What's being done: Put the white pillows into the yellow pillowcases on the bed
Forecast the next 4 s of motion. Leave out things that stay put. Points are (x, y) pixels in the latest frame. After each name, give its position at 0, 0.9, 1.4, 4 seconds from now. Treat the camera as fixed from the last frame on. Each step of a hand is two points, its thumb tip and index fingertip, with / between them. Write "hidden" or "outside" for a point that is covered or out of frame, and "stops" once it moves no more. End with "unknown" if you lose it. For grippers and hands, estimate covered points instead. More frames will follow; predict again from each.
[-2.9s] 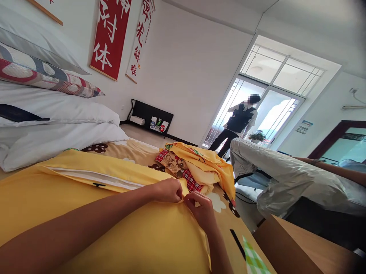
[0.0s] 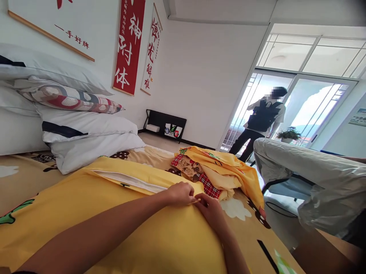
pillow in yellow rabbit pillowcase: (123, 228) (151, 225) (147, 226) hidden
left hand: (196, 202)/(191, 202) (186, 190)/(183, 193) (131, 168)/(122, 170) unknown

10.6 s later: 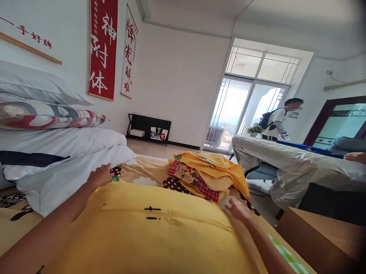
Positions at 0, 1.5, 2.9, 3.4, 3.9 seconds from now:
pillow in yellow rabbit pillowcase: (152, 236) (154, 243) (162, 244) (163, 219) (160, 226)
left hand: (115, 171)/(114, 168) (135, 201)/(139, 190) unknown
right hand: (223, 201)/(225, 202) (223, 225)/(220, 204) (256, 244)/(254, 256) (245, 261)/(240, 256) outside

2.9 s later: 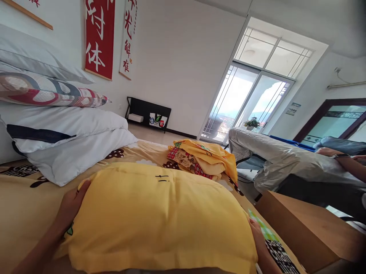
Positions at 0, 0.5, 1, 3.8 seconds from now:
pillow in yellow rabbit pillowcase: (163, 213) (164, 195) (162, 201) (181, 206)
right hand: (240, 215)/(236, 222) (227, 228)/(224, 224) (245, 240)/(241, 241) (265, 151)/(261, 155)

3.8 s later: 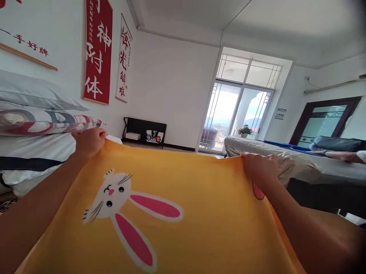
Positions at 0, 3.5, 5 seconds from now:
pillow in yellow rabbit pillowcase: (169, 228) (154, 226) (156, 227)
left hand: (107, 131)/(105, 133) (135, 201)/(137, 191) unknown
right hand: (247, 158)/(245, 163) (182, 193)/(182, 187) (179, 185)/(180, 185)

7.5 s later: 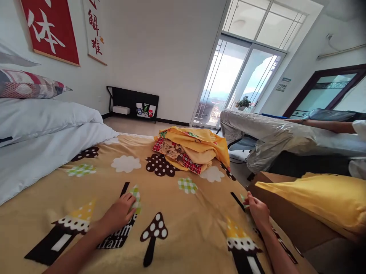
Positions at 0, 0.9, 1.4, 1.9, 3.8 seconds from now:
empty yellow rabbit pillowcase: (200, 140) (202, 135) (206, 118) hidden (94, 38)
left hand: (136, 207)/(137, 206) (134, 218)/(140, 208) (138, 213)/(125, 177) unknown

